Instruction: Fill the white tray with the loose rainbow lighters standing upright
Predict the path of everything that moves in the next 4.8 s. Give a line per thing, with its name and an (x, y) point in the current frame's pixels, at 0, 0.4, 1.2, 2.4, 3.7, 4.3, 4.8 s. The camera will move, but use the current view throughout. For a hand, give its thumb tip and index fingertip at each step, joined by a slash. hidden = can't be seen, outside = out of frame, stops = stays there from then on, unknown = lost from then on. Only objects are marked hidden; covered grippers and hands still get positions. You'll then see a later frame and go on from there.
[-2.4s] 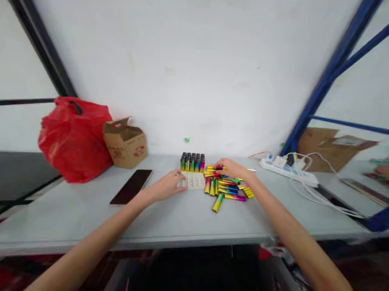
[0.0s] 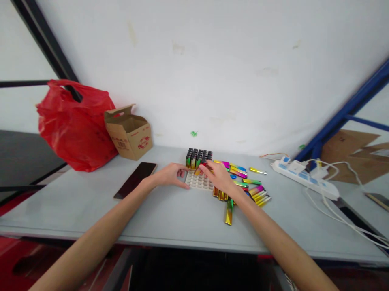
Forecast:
red and gold lighter: (199, 170) (193, 166) (191, 167) (191, 167) (191, 167) (191, 167) hidden
magenta and gold lighter: (222, 164) (222, 164) (222, 164) (226, 151) (218, 166) (196, 169) (192, 170)
right hand: (199, 166)/(205, 173) (192, 168)/(196, 170) (215, 158)/(214, 161) (227, 151)/(226, 153) (211, 162)/(215, 171) (194, 170)/(196, 174) (189, 172)/(195, 171)

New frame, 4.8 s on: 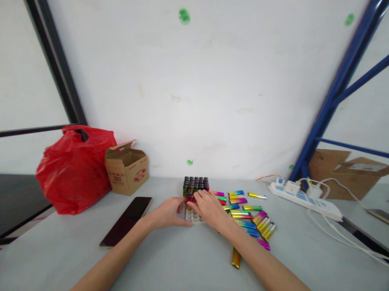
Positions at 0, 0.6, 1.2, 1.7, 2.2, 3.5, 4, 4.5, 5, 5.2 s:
green and gold lighter: (220, 198) (219, 198) (223, 187) (213, 197) (212, 199) (197, 203) (194, 205) stops
right hand: (188, 204)/(194, 202) (223, 198)/(221, 198) (224, 182)/(223, 178) (209, 191)/(211, 201) (206, 196)/(211, 204) (194, 204)/(197, 207) (191, 205)/(195, 205) (219, 189)/(215, 188) (222, 192)/(218, 188) (219, 185)/(218, 183)

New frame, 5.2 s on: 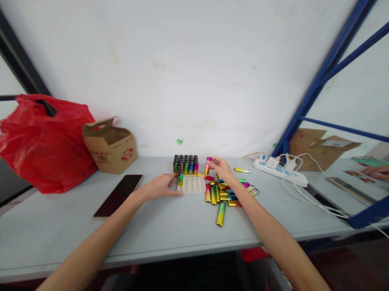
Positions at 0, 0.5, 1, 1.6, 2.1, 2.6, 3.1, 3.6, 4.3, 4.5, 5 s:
magenta and gold lighter: (208, 166) (207, 169) (196, 176) (196, 177) (189, 181) (180, 181) stops
red and gold lighter: (206, 177) (206, 177) (206, 177) (206, 177) (206, 177) (206, 177) (203, 177) (208, 168) (199, 172) (201, 176) (195, 176)
right hand: (206, 162)/(206, 161) (200, 164)/(204, 174) (189, 174)/(195, 181) (190, 175)/(197, 183) (186, 176)/(191, 185) (179, 186)/(183, 184) (204, 177)/(205, 178) (204, 169)/(205, 165) (194, 169)/(196, 178) (192, 173)/(202, 183) (189, 175)/(193, 181)

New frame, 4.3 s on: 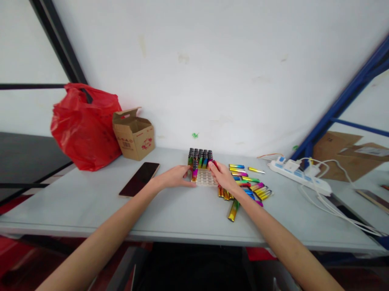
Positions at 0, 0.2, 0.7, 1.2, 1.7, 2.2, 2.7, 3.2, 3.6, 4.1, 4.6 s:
red and gold lighter: (215, 166) (216, 170) (210, 169) (203, 173) (195, 176) stops
blue and gold lighter: (236, 167) (236, 167) (236, 167) (236, 167) (236, 167) (236, 165) (232, 159) (220, 164) (219, 167) (215, 166) (206, 166)
right hand: (209, 162)/(210, 171) (207, 166)/(216, 177) (204, 168)/(207, 173) (199, 174)/(200, 178) (191, 181)/(195, 179) (240, 165)/(235, 163) (232, 159)/(231, 158) (223, 156)/(221, 159) (211, 163)/(218, 173) (209, 164)/(210, 170) (203, 165)/(206, 170)

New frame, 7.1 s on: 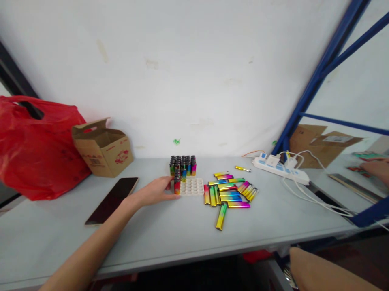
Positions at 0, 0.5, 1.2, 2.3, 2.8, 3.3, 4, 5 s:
blue and gold lighter: (219, 183) (219, 183) (219, 183) (205, 164) (202, 171) (191, 181) (185, 177) (184, 177)

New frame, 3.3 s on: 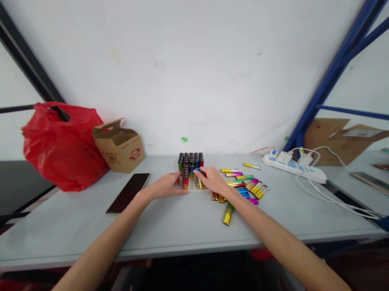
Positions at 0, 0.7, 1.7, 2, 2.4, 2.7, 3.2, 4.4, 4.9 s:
blue and gold lighter: (199, 177) (193, 173) (191, 173) (191, 173) (191, 173) (191, 173) (191, 173) hidden hidden
gold rainbow lighter: (229, 171) (229, 171) (227, 164) (223, 157) (223, 157) (221, 160) (216, 165) (191, 176) (191, 176)
magenta and gold lighter: (234, 175) (234, 175) hidden hidden hidden hidden hidden hidden (232, 166)
right hand: (194, 170)/(201, 178) (189, 176)/(194, 174) (228, 166)/(226, 165) (224, 156)/(224, 152) (225, 150)/(222, 154) (217, 156)/(215, 160) (209, 163)/(217, 170) (217, 166)/(216, 167) (234, 164)/(235, 166)

